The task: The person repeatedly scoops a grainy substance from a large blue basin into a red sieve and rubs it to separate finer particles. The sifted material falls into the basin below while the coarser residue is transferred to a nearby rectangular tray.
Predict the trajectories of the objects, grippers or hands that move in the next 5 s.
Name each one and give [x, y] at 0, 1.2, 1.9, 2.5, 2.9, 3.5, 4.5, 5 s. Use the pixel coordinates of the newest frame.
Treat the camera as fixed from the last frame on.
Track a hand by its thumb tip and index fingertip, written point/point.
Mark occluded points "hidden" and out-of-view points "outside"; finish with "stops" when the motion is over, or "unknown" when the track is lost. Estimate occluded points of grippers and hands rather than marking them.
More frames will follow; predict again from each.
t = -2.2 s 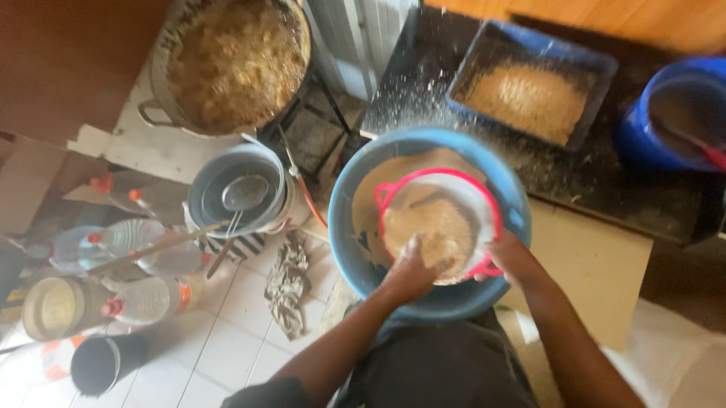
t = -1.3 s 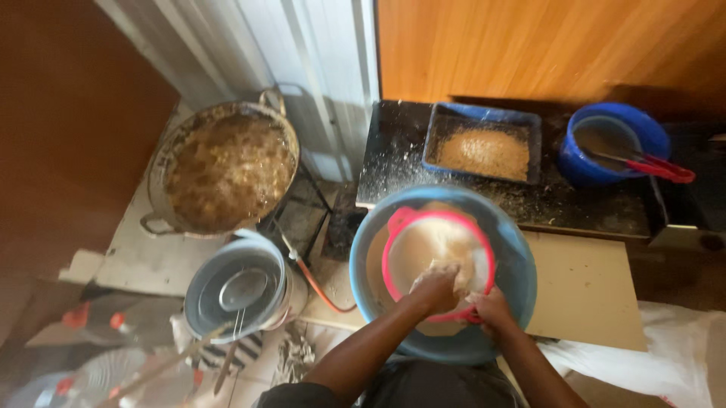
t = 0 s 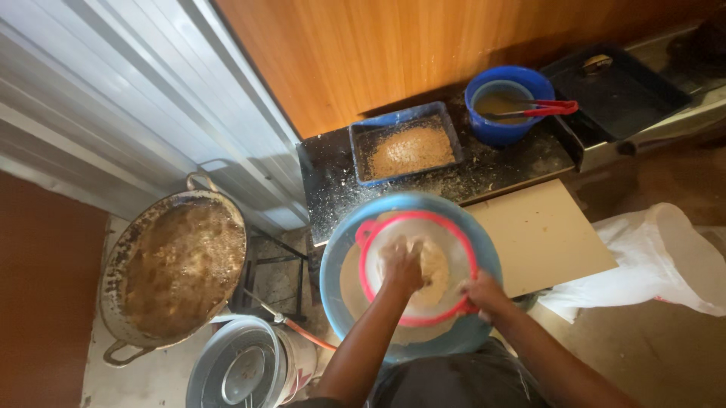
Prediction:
left hand: [430, 283]/[424, 240] [432, 294]/[433, 271] [437, 290]/[435, 270] [437, 285]/[417, 238] [423, 284]/[431, 278] [426, 295]/[430, 285] [381, 259]/[389, 251] [394, 272]/[393, 276]

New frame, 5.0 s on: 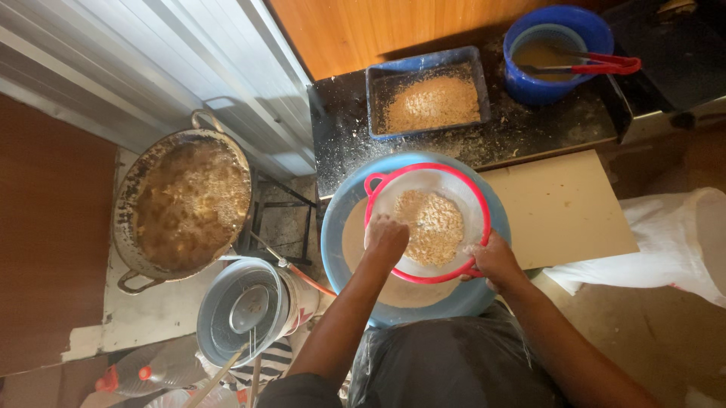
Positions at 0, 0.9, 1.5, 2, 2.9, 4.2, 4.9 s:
red-rimmed round sieve: [428, 222] [423, 224] [443, 219] [454, 202] [475, 105] [493, 146] [430, 273]
large light blue basin: [415, 240] [415, 240] [415, 240] [415, 240] [407, 242] [425, 283] [438, 276]
left hand: [401, 233]/[399, 237] [426, 227]/[428, 228] [331, 202]/[327, 200] [363, 219]/[343, 209] [373, 203]/[351, 190] [379, 343]/[371, 340] [366, 305]/[366, 296]
right hand: [465, 246]/[467, 229] [464, 244]/[464, 229] [479, 249]/[475, 234] [471, 244]/[470, 237] [497, 146]/[508, 118] [513, 200]/[521, 185] [522, 319]/[524, 305]

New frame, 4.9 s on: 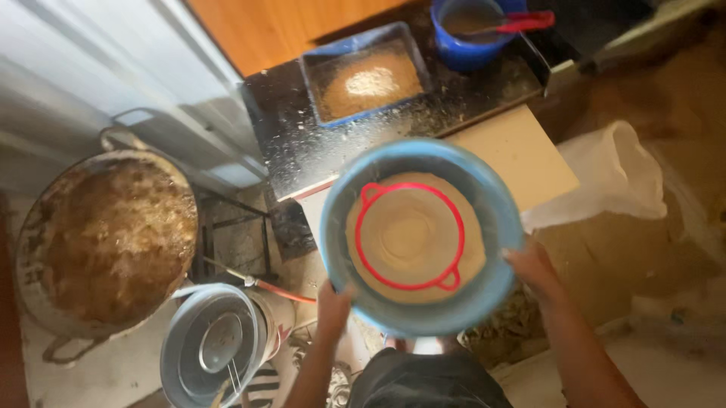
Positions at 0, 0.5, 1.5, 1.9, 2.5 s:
red-rimmed round sieve: [410, 236] [518, 362] hidden hidden hidden
large light blue basin: [420, 237] [539, 360] hidden hidden hidden
left hand: [355, 288]/[351, 279] [447, 372]/[448, 363] [361, 288]/[357, 279] [351, 295]/[350, 291] [449, 279]/[451, 276]
right hand: [505, 254]/[502, 241] [626, 407]/[631, 400] [367, 297]/[372, 296] [392, 300]/[386, 305] [416, 302]/[404, 304]

